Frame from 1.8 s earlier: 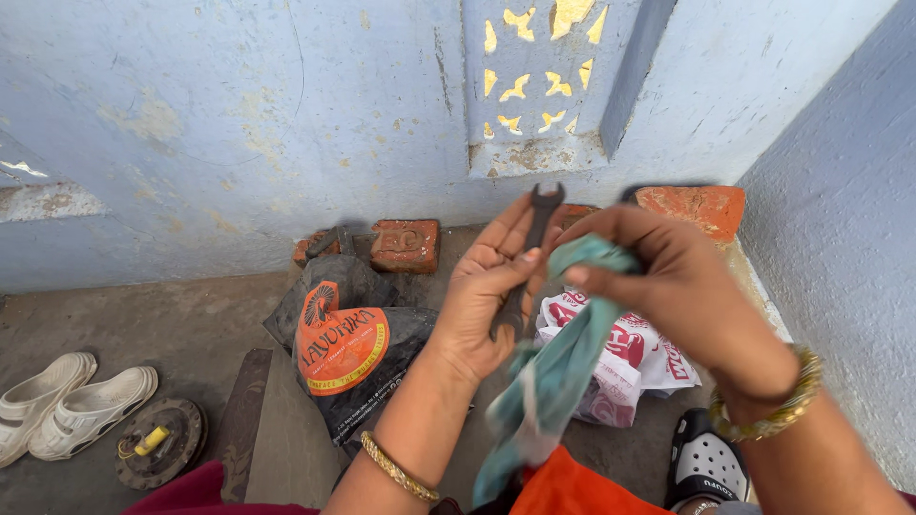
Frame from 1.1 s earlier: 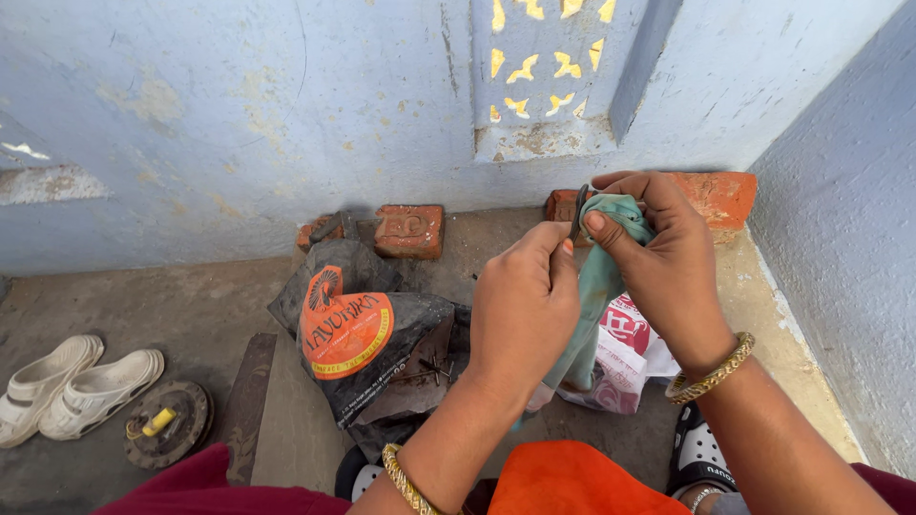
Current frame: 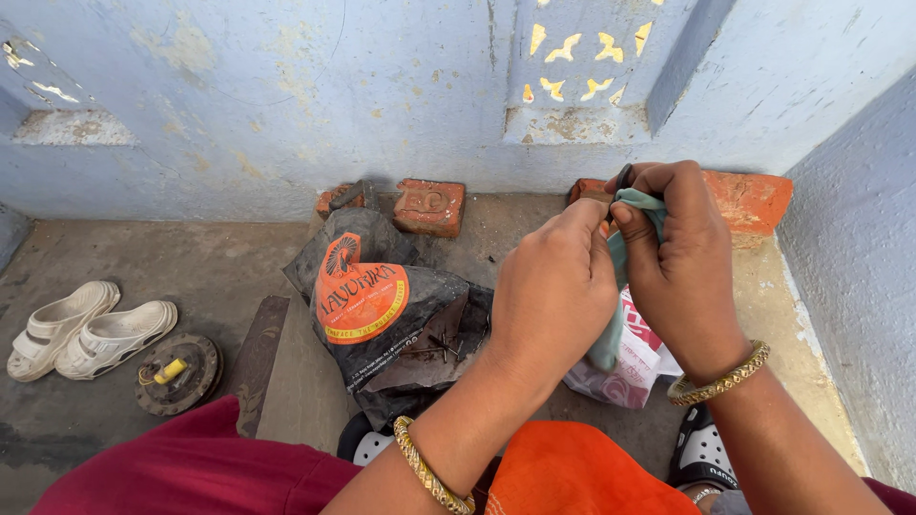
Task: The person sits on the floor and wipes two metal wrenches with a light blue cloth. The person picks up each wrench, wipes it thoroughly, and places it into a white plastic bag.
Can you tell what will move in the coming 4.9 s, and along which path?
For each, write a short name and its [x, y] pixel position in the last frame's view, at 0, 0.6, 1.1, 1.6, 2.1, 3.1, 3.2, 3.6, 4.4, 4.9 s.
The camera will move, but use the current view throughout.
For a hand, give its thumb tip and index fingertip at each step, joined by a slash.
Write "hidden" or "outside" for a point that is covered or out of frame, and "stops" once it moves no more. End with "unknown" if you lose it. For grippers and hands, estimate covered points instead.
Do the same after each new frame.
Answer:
dark open-ended wrench: [613, 212] [631, 223] [616, 195] [613, 195] [629, 229] [589, 231] [590, 227] [598, 179] [557, 222] [534, 219]
light blue cloth: [618, 272] [642, 227] [618, 243] [619, 246] [637, 266] [602, 267] [605, 261] [603, 263] [637, 251] [578, 310]
left hand: [603, 227]/[600, 231] [619, 250]/[616, 244] [602, 232]/[599, 238] [601, 229]/[600, 235] [611, 228]/[628, 224] [568, 190]/[598, 213] [566, 183]/[602, 214] [575, 186]/[591, 227] [532, 172]/[572, 196] [508, 183]/[536, 184]
right hand: [614, 202]/[639, 193] [643, 187]/[672, 187] [616, 205]/[640, 197] [609, 211]/[633, 209] [702, 165]/[726, 171] [619, 193]/[638, 183] [625, 189]/[643, 178] [605, 204]/[618, 188] [662, 182]/[677, 175] [575, 245]/[570, 224]

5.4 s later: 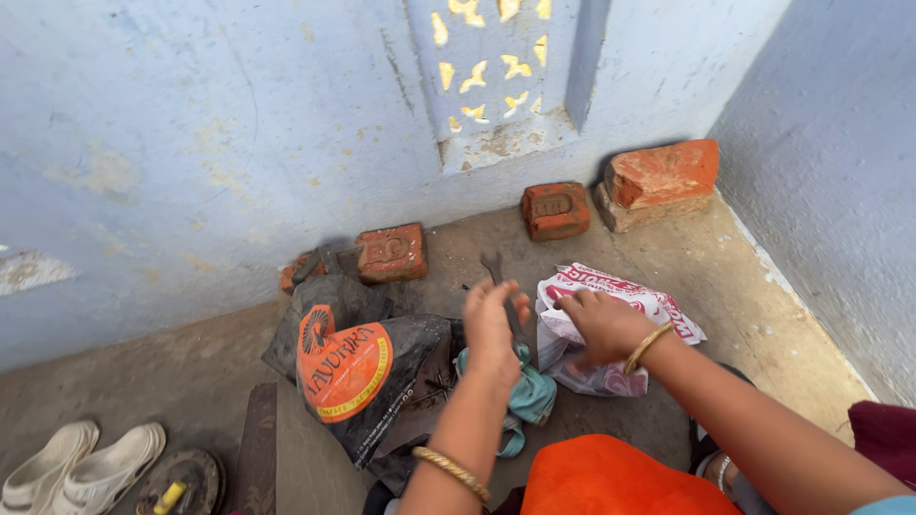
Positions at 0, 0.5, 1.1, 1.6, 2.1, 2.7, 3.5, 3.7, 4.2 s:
dark open-ended wrench: [508, 303] [548, 319] [588, 349] [610, 295] [605, 294] hidden hidden hidden hidden
white plastic bag with red print: [613, 332] [602, 334] [609, 315] [610, 323] [609, 313] [611, 310] [609, 312] [604, 316] [609, 335]
left hand: [505, 284]/[502, 276] [554, 329]/[553, 315] [549, 367]/[555, 358] [579, 369]/[589, 338] [553, 310]/[558, 293] [556, 337]/[556, 289] [539, 355]/[548, 303] [542, 355]/[551, 302] [499, 353]/[505, 337]
right hand: [571, 365]/[556, 299] [592, 308]/[583, 279] [573, 350]/[560, 355] [612, 288]/[587, 286] [601, 293]/[584, 292] [637, 316]/[636, 311] [606, 352]/[599, 358] [606, 334]/[592, 321] [539, 353]/[535, 356]

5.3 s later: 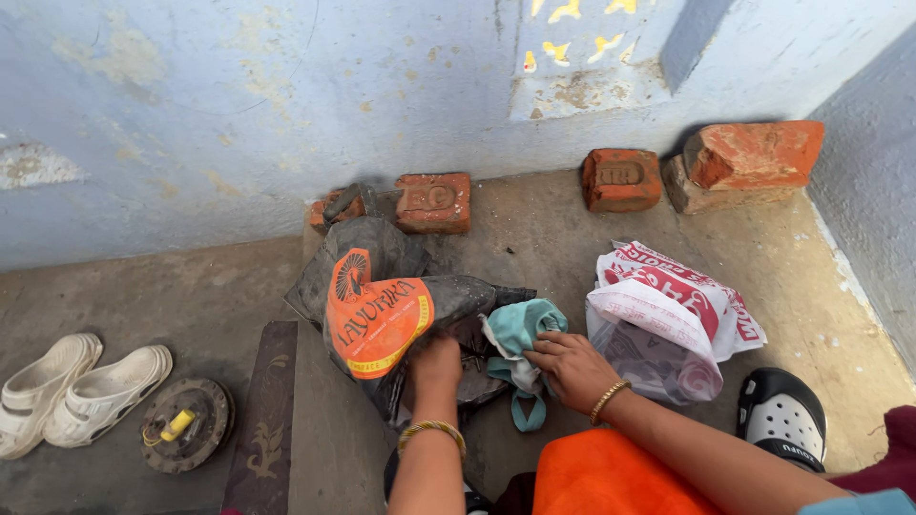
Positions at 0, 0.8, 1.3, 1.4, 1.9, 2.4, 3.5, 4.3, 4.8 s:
T-handle socket wrench: hidden hidden [537, 306] [538, 282] [633, 227] [658, 227] [677, 206] [716, 225] [748, 231]
light blue cloth: [521, 343] [531, 333] [590, 298] [620, 276] [718, 209] [670, 266] [692, 277] [817, 182] [817, 311]
left hand: [446, 354]/[445, 346] [468, 364]/[466, 365] [510, 315]/[504, 313] [525, 293]/[515, 293] [635, 243]/[637, 276] [644, 249]/[630, 259] [635, 254]/[636, 246] [682, 221]/[698, 276] [716, 265]/[672, 281]
right hand: [549, 373]/[528, 353] [576, 360]/[549, 336] [604, 286]/[605, 272] [642, 258]/[647, 245] [687, 210]/[708, 164] [692, 171]/[642, 191] [700, 179]/[664, 176] [768, 188]/[791, 132] [762, 158]/[708, 154]

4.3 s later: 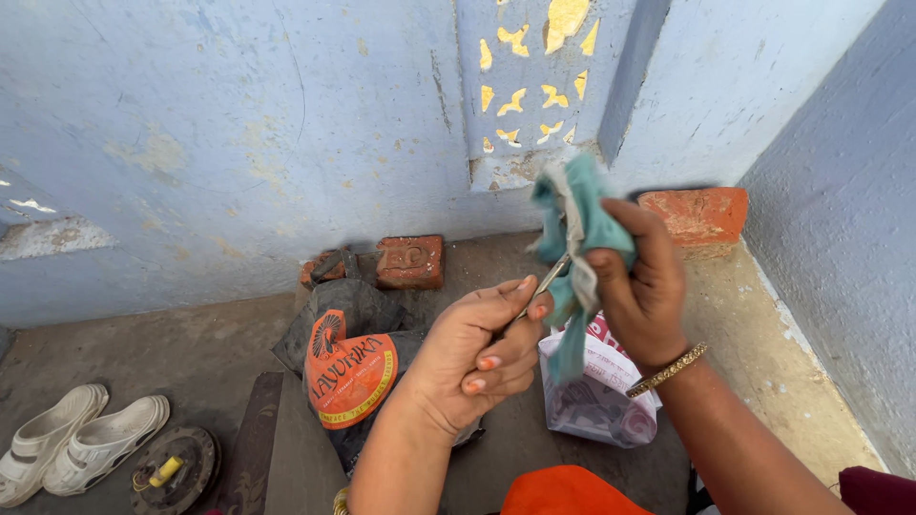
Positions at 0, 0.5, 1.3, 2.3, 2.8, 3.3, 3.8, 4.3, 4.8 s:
T-handle socket wrench: [547, 279] [570, 282] [539, 235] [448, 289] [467, 294] [502, 303] [511, 300] [533, 302] [519, 290]
light blue cloth: [575, 250] [609, 336] [545, 301] [497, 319] [502, 359] [521, 327] [538, 316] [557, 282] [558, 330]
left hand: [526, 276]/[536, 315] [545, 307]/[528, 320] [511, 269]/[503, 259] [430, 260]/[424, 259] [421, 257]/[413, 258] [472, 244]/[456, 281] [464, 245]/[472, 249] [486, 272]/[496, 291] [442, 253]/[478, 277]
right hand: [594, 251]/[608, 212] [601, 229]/[569, 226] [550, 255]/[540, 245] [477, 320]/[498, 307] [500, 295]/[512, 297] [536, 271]/[537, 278] [556, 249]/[549, 265] [588, 234]/[587, 240] [593, 222]/[565, 246]

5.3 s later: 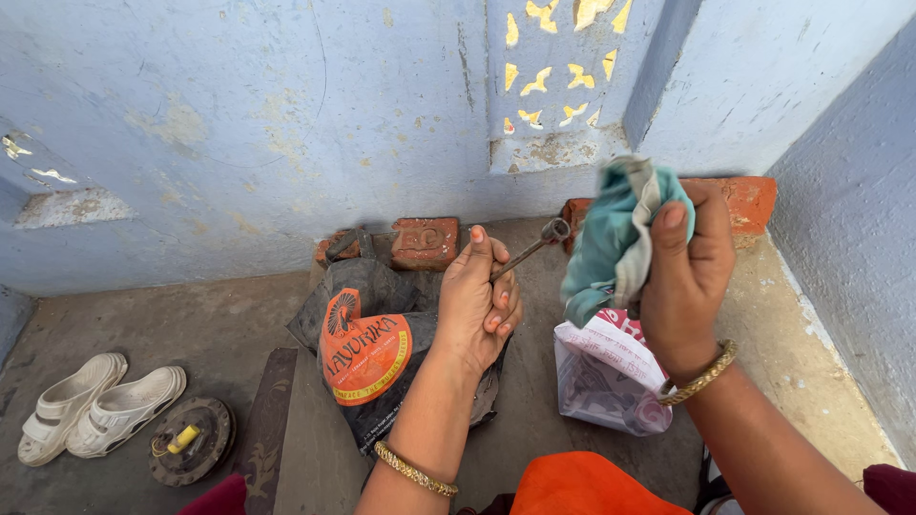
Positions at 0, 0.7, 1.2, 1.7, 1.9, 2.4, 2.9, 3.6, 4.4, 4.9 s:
T-handle socket wrench: [521, 256] [533, 269] [573, 240] [550, 230] [548, 232] [549, 236] [555, 232] [570, 233] [549, 228] [550, 228]
light blue cloth: [620, 240] [557, 321] [625, 310] [598, 301] [602, 282] [595, 266] [604, 282] [621, 296] [598, 303] [595, 301]
left hand: [473, 228]/[503, 258] [513, 236]/[493, 248] [502, 246]/[508, 179] [508, 239]/[496, 207] [499, 226]/[489, 205] [482, 221]/[483, 195] [506, 223]/[490, 251] [531, 247]/[512, 220] [478, 248]/[486, 201] [512, 217]/[512, 184]
right hand: [672, 203]/[649, 202] [572, 242]/[555, 246] [622, 218]/[610, 231] [603, 215]/[581, 221] [605, 211]/[587, 216] [610, 213]/[607, 214] [613, 211]/[598, 217] [632, 195]/[612, 218] [614, 202]/[606, 226] [609, 205]/[594, 218]

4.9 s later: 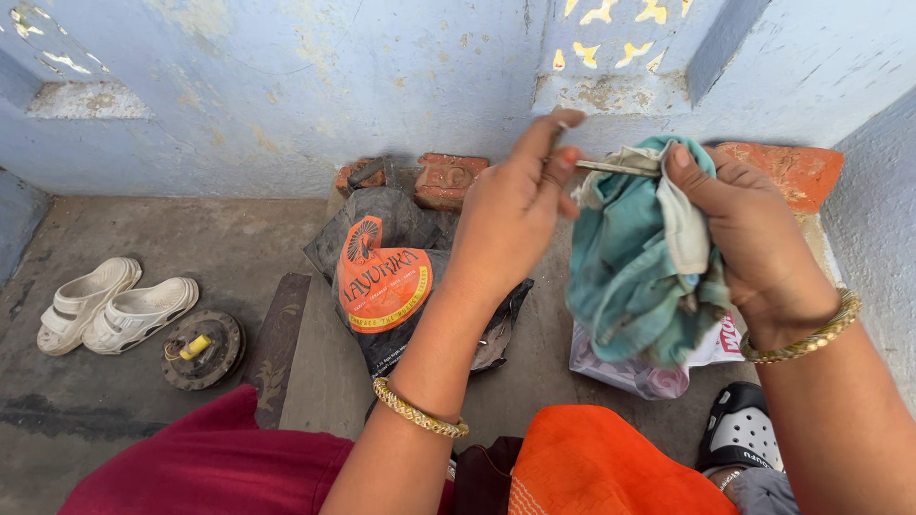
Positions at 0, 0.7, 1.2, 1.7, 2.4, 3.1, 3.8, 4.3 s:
T-handle socket wrench: [608, 167] [589, 183] [602, 194] [619, 301] [608, 351] hidden hidden hidden
light blue cloth: [644, 255] [620, 248] [717, 262] [816, 334] [745, 357] [725, 327] [642, 315] [616, 315]
white plastic bag with red print: [647, 360] [647, 360] [647, 360] [666, 322] [644, 322] [645, 306] [663, 318] [663, 318]
left hand: [570, 149]/[573, 112] [536, 167]/[556, 168] [558, 183]/[573, 182] [608, 260]/[611, 275] [590, 336]/[596, 341] [605, 346]/[621, 330] [517, 323]/[510, 316] [414, 275]/[412, 261]
right hand: [681, 148]/[658, 162] [695, 145]/[660, 145] [811, 153]/[739, 176] [720, 306]/[694, 308] [692, 328]/[697, 317] [714, 293]/[724, 288] [610, 288]/[610, 267] [555, 334]/[534, 315]

